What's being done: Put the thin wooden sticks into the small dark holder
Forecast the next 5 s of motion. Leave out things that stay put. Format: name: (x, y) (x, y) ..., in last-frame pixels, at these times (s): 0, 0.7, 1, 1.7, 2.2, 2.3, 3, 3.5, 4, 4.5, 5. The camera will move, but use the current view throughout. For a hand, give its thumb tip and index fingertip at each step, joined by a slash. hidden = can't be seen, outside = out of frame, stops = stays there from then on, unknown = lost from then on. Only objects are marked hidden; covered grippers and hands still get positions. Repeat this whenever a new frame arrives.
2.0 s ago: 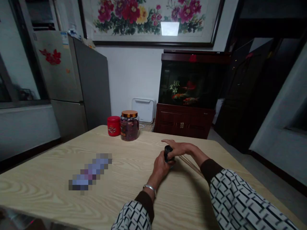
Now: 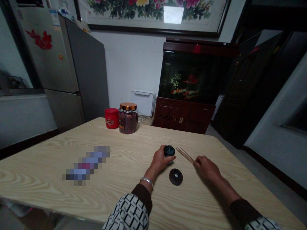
thin wooden stick: (195, 161) (197, 154) (196, 132) (196, 129) (191, 133) (190, 135) (190, 131) (184, 132) (182, 135) stops
thin wooden stick: hidden hidden hidden hidden hidden hidden hidden hidden hidden (196, 165) (207, 144)
left hand: (175, 157)/(169, 148) (176, 159)/(169, 147) (176, 159)/(169, 148) (175, 152)/(169, 142) (171, 146)/(172, 148) (171, 146)/(173, 148) (132, 140)/(124, 135) (172, 159)/(170, 147) stops
right hand: (197, 162)/(197, 163) (197, 153)/(198, 156) (195, 133)/(196, 134) (194, 130)/(195, 131) (191, 133)/(192, 134) (191, 135)/(192, 135) (187, 133)/(188, 134) (181, 136)/(182, 137) (191, 150)/(191, 152) (198, 164)/(198, 166) (206, 146)/(205, 144)

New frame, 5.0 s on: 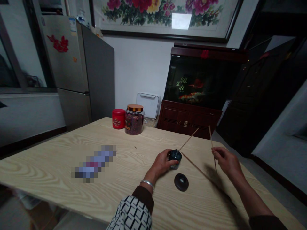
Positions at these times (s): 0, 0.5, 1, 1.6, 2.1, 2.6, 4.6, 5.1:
thin wooden stick: (213, 149) (208, 136) (190, 137) stops
thin wooden stick: hidden hidden hidden (202, 173) (206, 163) (208, 140) (192, 137) (192, 137)
right hand: (213, 152)/(212, 150) (203, 138)/(204, 139) (184, 144)/(185, 145) (205, 173)/(204, 175) (207, 165)/(206, 166) (203, 142)/(204, 142) unknown

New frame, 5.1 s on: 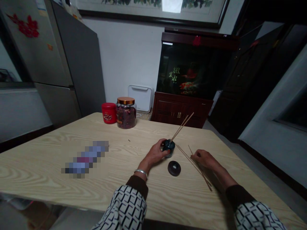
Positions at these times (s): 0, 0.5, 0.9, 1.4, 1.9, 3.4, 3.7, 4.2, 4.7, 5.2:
thin wooden stick: (198, 163) (199, 155) (191, 135) (184, 154) (189, 150) (181, 125) hidden hidden hidden hidden
thin wooden stick: hidden hidden hidden hidden hidden (193, 162) (194, 162) (201, 155) (197, 124) (185, 124)
right hand: (193, 157)/(196, 158) (196, 149)/(197, 152) (195, 130)/(197, 133) (185, 156)/(181, 156) (191, 151)/(189, 153) (189, 153)/(189, 154) (196, 160)/(195, 162) (199, 147)/(198, 145) (195, 125)/(197, 124) (182, 129)/(183, 128)

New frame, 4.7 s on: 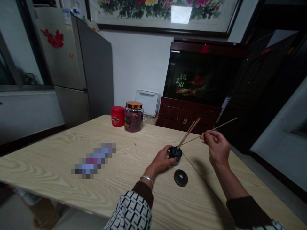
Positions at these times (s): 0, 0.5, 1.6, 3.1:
thin wooden stick: (209, 132) (196, 132) (190, 133) (190, 133)
thin wooden stick: (200, 176) (200, 176) (205, 158) (187, 132)
right hand: (206, 133)/(208, 133) (191, 136)/(192, 136) (206, 161)/(205, 158) (180, 150)/(183, 147)

